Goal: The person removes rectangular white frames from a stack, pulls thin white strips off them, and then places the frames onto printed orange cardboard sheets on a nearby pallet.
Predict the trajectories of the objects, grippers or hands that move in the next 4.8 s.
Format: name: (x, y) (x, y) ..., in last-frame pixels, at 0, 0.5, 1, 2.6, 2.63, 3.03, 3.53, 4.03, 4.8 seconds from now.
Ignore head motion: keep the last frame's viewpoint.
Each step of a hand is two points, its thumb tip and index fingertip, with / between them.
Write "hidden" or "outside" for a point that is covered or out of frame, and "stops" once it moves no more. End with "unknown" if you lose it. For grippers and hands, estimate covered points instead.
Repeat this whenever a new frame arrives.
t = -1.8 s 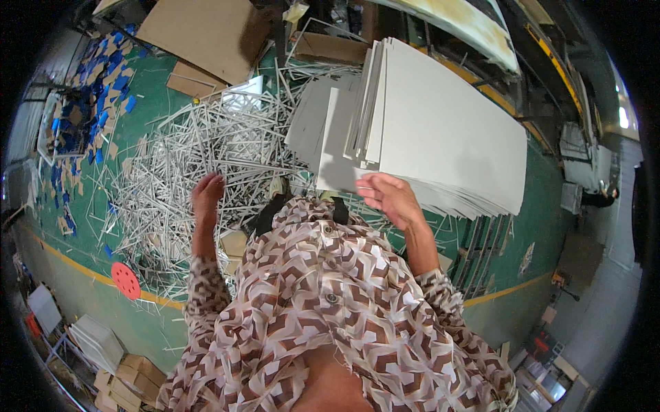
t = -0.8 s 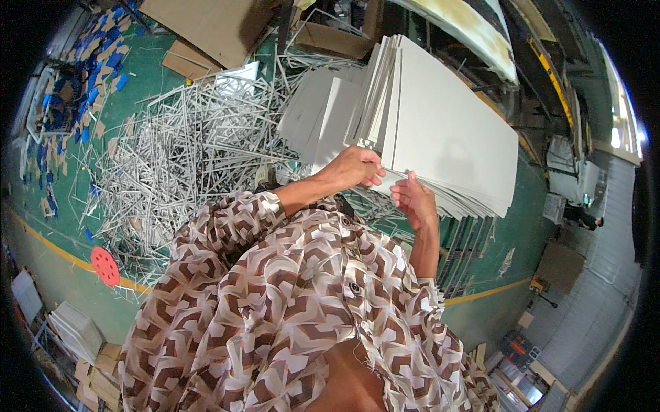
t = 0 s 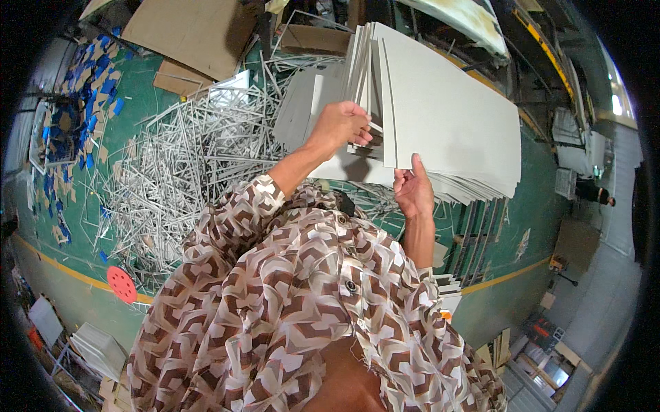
bunch of white cardboard sheets: (454, 111) (459, 101) (455, 110) (471, 123) (471, 123) (480, 138) (451, 144) (466, 158) (469, 155)
thin white cardboard trim strip: hidden hidden (372, 169) (362, 68) (359, 67) (340, 17) (355, 123) (376, 43) (422, 19)
left hand: (367, 120)/(365, 119) (347, 120)/(341, 115) (358, 161)/(355, 162) (324, 66)/(325, 59) (323, 64)/(326, 58) (298, 39)/(307, 37) (323, 102)/(323, 103) (308, 45)/(310, 47) (342, 9)/(337, 13)
right hand: (416, 156)/(405, 159) (420, 136)/(412, 140) (415, 162)/(407, 165) (457, 182)/(451, 180) (460, 185)/(454, 182) (470, 229)/(466, 214) (410, 194)/(401, 194) (449, 227)/(448, 215) (450, 237)/(447, 225)

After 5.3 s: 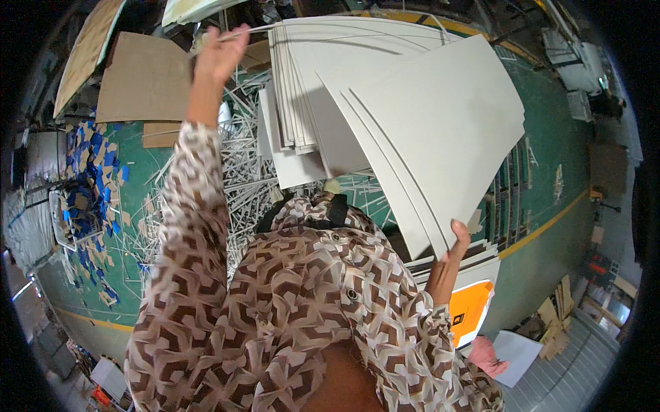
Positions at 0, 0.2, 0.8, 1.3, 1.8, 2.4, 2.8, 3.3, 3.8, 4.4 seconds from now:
bunch of white cardboard sheets: (443, 129) (442, 122) (445, 121) (426, 111) (422, 121) (427, 116) (454, 152) (446, 171) (416, 147) (384, 105)
thin white cardboard trim strip: (345, 23) (325, 35) (325, 35) (325, 35) (325, 35) (325, 35) hidden hidden hidden hidden
thin white cardboard trim strip: hidden hidden (365, 165) hidden hidden hidden (375, 41) (349, 18) (515, 78) (515, 78)
left hand: (230, 33)/(240, 30) (315, 151)/(320, 153) (348, 160)/(358, 159) (351, 163)/(354, 153) (360, 173)/(364, 163) (372, 176)/(376, 175) (368, 101)/(367, 102) (224, 17)/(233, 13) (189, 75)/(204, 82) (292, 126)/(298, 115)
right hand: (450, 229)/(451, 211) (445, 207)/(439, 190) (455, 195)/(448, 180) (415, 175)/(408, 168) (412, 182)/(407, 179) (415, 183)/(408, 176) (492, 253)/(498, 242) (468, 277)/(465, 267) (426, 252)/(425, 235) (323, 195)/(322, 182)

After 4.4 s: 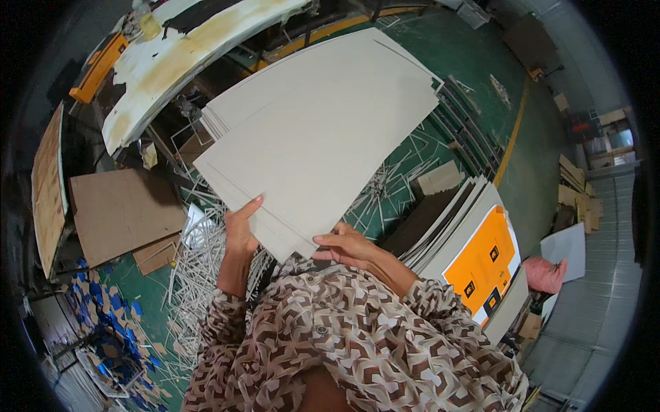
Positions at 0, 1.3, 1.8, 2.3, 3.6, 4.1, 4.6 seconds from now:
bunch of white cardboard sheets: (320, 139) (307, 166) (315, 158) (300, 160) (308, 73) (320, 70) (228, 53)
left hand: (262, 200)/(260, 188) (197, 266)/(202, 259) (195, 254)/(205, 249) (188, 252)/(191, 252) (166, 179)/(154, 178) (146, 159)/(154, 156) (144, 68)/(158, 70)
right hand: (319, 238)/(312, 229) (407, 123)/(397, 128) (406, 104)/(397, 118) (385, 119)/(386, 126) (411, 70)/(408, 60) (409, 60)/(412, 60) (319, 46)/(334, 52)

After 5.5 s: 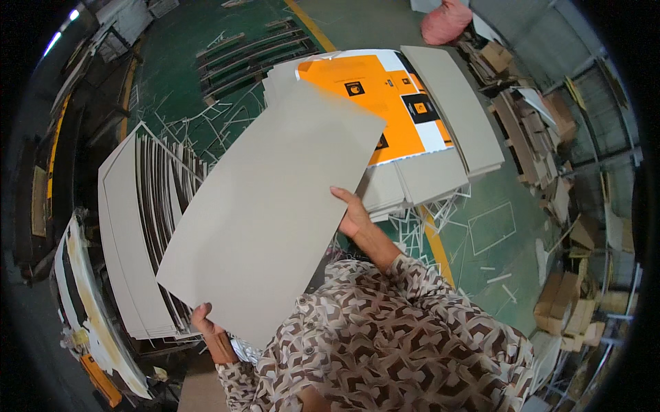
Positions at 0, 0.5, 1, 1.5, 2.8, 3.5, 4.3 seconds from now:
bunch of white cardboard sheets: (268, 201) (361, 128) (405, 124) (457, 114) (454, 115) stops
left hand: (201, 305)/(206, 296) (297, 217)/(297, 203) (361, 181)/(365, 173) (423, 166)/(423, 163) (465, 168)/(459, 167) (459, 171)/(451, 167) (455, 177)/(448, 174)
right hand: (335, 190)/(327, 184) (398, 141)/(392, 131) (435, 146)/(440, 129) (489, 136)/(483, 123) (473, 124)/(473, 125) (476, 118)/(477, 121) (469, 123)/(471, 122)

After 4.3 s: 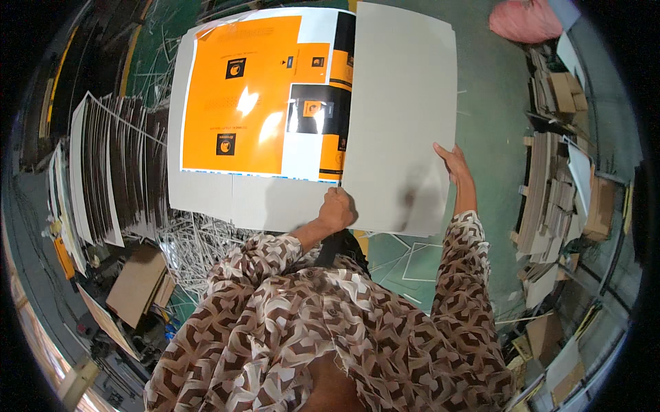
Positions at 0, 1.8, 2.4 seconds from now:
left hand: (347, 212)/(342, 201) (223, 308)/(226, 303) (125, 279)/(128, 276)
right hand: (433, 145)/(447, 144) (159, 209)/(157, 197) (101, 134)/(106, 124)

